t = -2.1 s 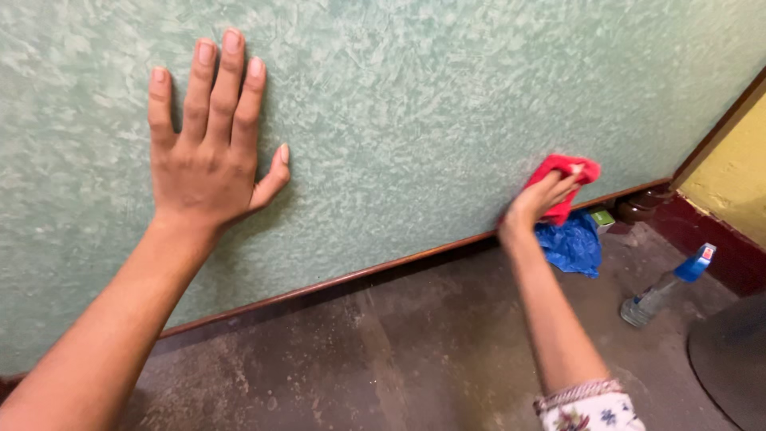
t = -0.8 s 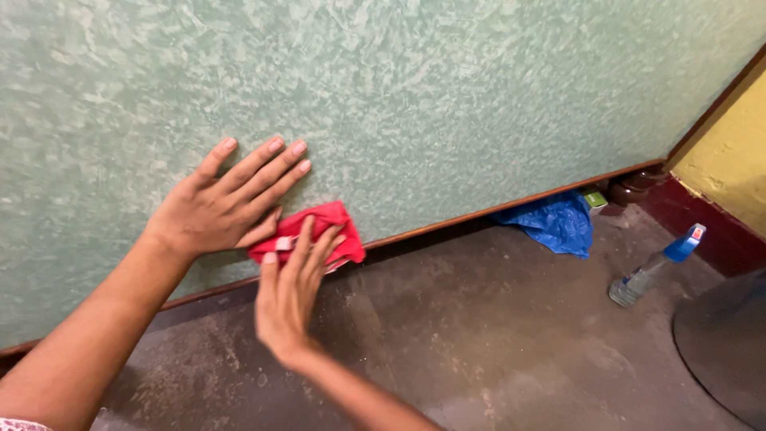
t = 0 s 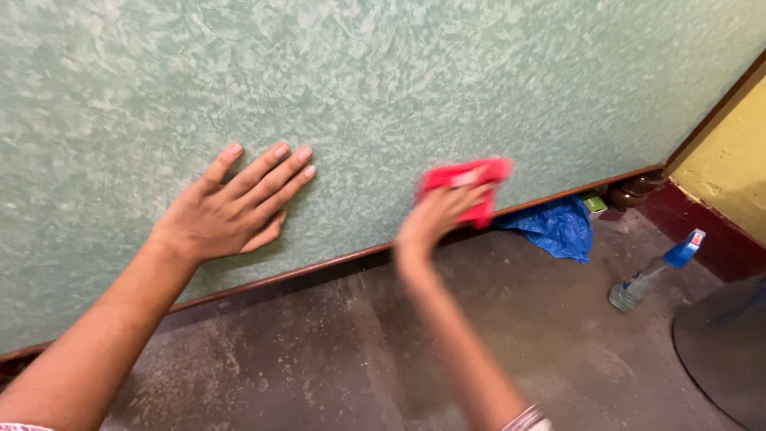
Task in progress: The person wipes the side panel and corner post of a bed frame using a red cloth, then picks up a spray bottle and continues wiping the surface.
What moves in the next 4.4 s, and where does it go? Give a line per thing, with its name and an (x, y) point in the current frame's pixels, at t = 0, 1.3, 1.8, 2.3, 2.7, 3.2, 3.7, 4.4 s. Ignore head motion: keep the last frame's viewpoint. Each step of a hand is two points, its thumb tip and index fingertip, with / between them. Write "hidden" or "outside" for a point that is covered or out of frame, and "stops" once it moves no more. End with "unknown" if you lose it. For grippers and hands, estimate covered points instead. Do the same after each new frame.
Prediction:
red cloth: (463, 190) (385, 200) (460, 203) (443, 195) (467, 190) (456, 200) (370, 240) (487, 197)
right hand: (448, 183)/(483, 174) (358, 213)/(399, 182) (445, 196)/(485, 192) (431, 188)/(466, 185) (455, 181)/(492, 176) (450, 181)/(479, 185) (350, 246)/(391, 227) (479, 184)/(510, 185)

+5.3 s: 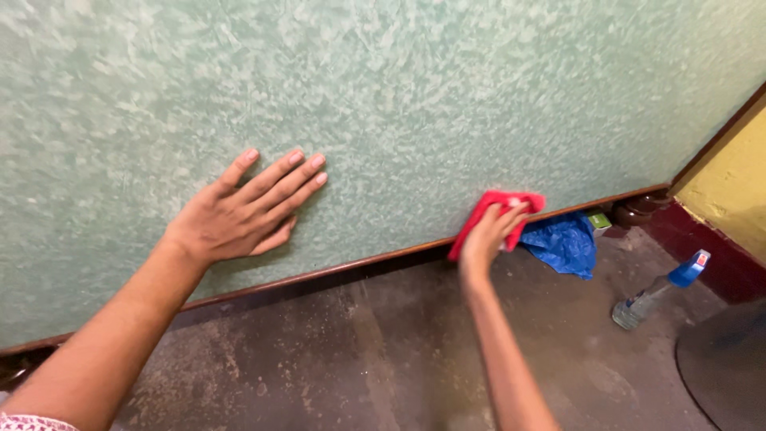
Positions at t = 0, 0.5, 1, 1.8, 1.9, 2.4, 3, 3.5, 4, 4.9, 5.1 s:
red cloth: (498, 220) (356, 249) (464, 210) (503, 216) (446, 236) (408, 256) (492, 259) (549, 288) (529, 252) (513, 231) (515, 224)
left hand: (295, 220)/(325, 173) (295, 221)/(321, 170) (290, 216)/(317, 168) (297, 226)/(324, 175) (302, 221)/(330, 173) (301, 218)/(331, 170) (426, 236)/(444, 192) (505, 263)/(453, 278) (480, 205)/(494, 220) (484, 204)/(473, 189) (486, 194)/(461, 186)
right hand: (499, 203)/(528, 204) (339, 252)/(382, 230) (455, 200)/(490, 191) (508, 190)/(531, 190) (433, 217)/(473, 212) (395, 250)/(430, 224) (520, 236)/(505, 220) (586, 229)/(572, 216) (591, 190)/(571, 178) (568, 211)/(566, 204) (579, 198)/(580, 201)

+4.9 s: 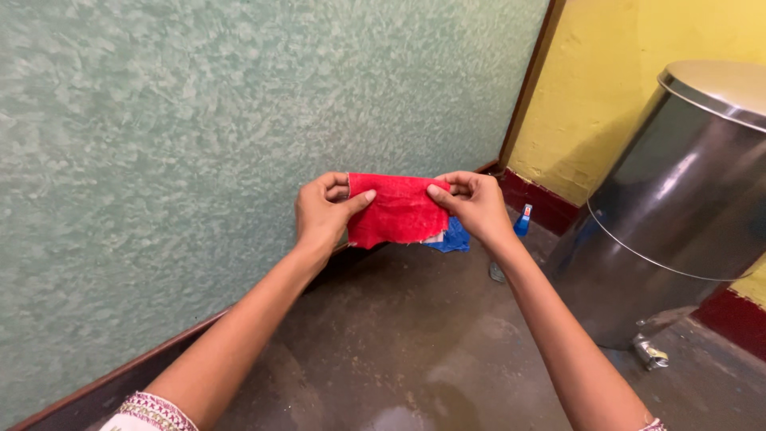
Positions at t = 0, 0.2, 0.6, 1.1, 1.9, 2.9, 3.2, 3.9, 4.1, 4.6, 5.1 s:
red cloth: (397, 211) (397, 205) (396, 196) (384, 194) (389, 200) (339, 194) (332, 207) (405, 193) (402, 194) (317, 224) (356, 221)
left hand: (371, 193)/(362, 184) (369, 185)/(353, 183) (368, 170)/(363, 172) (349, 164)/(346, 167) (384, 207)/(364, 180) (326, 190)/(321, 181) (305, 201)/(299, 204) (265, 221)/(279, 182) stops
right hand: (431, 189)/(432, 186) (434, 178)/(438, 181) (428, 177)/(428, 153) (433, 161)/(425, 168) (406, 164)/(410, 158) (278, 227)/(338, 185) (275, 224)/(330, 194) (407, 182)/(424, 174) (397, 188)/(415, 177) (302, 234)/(327, 211) (344, 224)/(371, 209)

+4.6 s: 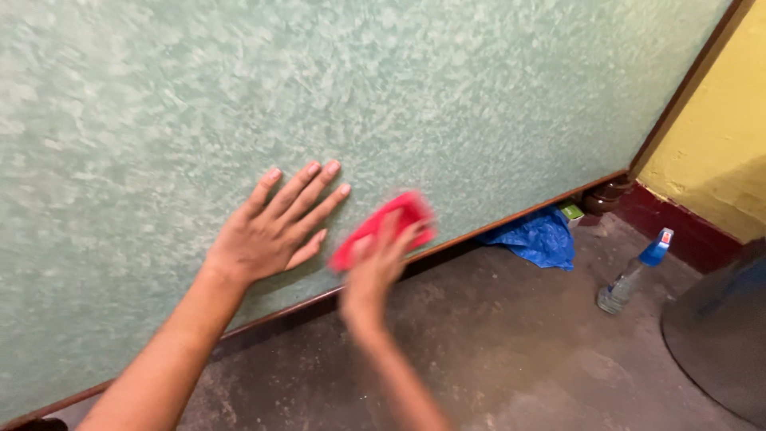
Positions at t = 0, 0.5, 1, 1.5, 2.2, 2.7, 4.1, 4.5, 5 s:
red cloth: (384, 231) (430, 229) (485, 215) (508, 187) (543, 1) (540, 183) (481, 5) (561, 88) (534, 59)
left hand: (323, 229)/(344, 182) (322, 230)/(345, 183) (357, 222)/(386, 159) (436, 139)/(481, 64) (426, 28)/outside outside outside outside outside
right hand: (365, 241)/(397, 216) (415, 232)/(449, 214) (490, 196)/(509, 196) (509, 167)/(534, 168) outside (541, 169)/(561, 159) (413, 87)/(426, 7) (538, 99)/(571, 75) (484, 80)/(538, 31)

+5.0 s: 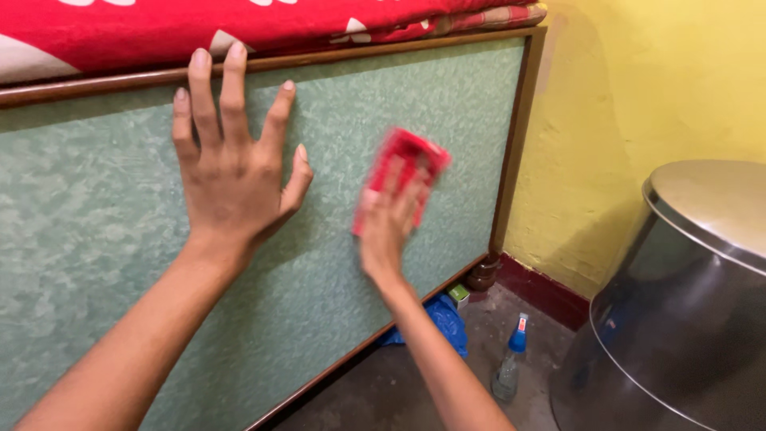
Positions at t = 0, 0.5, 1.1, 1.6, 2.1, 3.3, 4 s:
red cloth: (401, 182) (453, 231) (330, 131) (449, 265) (366, 137) (441, 265) (438, 215)
left hand: (297, 149)/(283, 87) (295, 156)/(280, 95) (284, 151)/(272, 101) (284, 157)/(275, 102) (272, 161)/(262, 105) (263, 162)/(249, 104) (266, 163)/(256, 106)
right hand: (367, 198)/(400, 164) (441, 224)/(463, 215) (298, 187)/(302, 136) (437, 250)/(458, 251) (326, 161)/(351, 115) (433, 252)/(453, 247) (425, 217)/(420, 225)

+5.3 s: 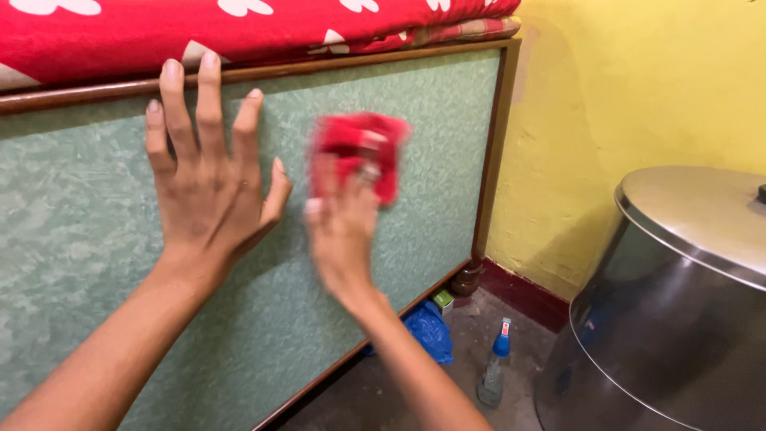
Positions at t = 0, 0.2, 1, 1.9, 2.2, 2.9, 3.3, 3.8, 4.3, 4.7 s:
red cloth: (357, 159) (339, 157) (321, 138) (384, 157) (428, 278) (421, 211) (401, 205) (441, 259) (331, 144) (447, 262)
left hand: (268, 164)/(248, 107) (271, 167)/(254, 115) (268, 160)/(259, 108) (283, 159)/(264, 101) (290, 159)/(261, 103) (286, 163)/(250, 97) (285, 167)/(251, 98) (289, 168)/(262, 119) (290, 166)/(268, 113) (291, 168)/(265, 119)
right hand: (314, 206)/(334, 163) (317, 212)/(320, 171) (296, 205)/(298, 161) (359, 194)/(370, 155) (423, 269)/(438, 261) (395, 232)/(415, 203) (358, 225)/(392, 195) (422, 250)/(449, 239) (303, 217)/(302, 166) (435, 245)/(455, 234)

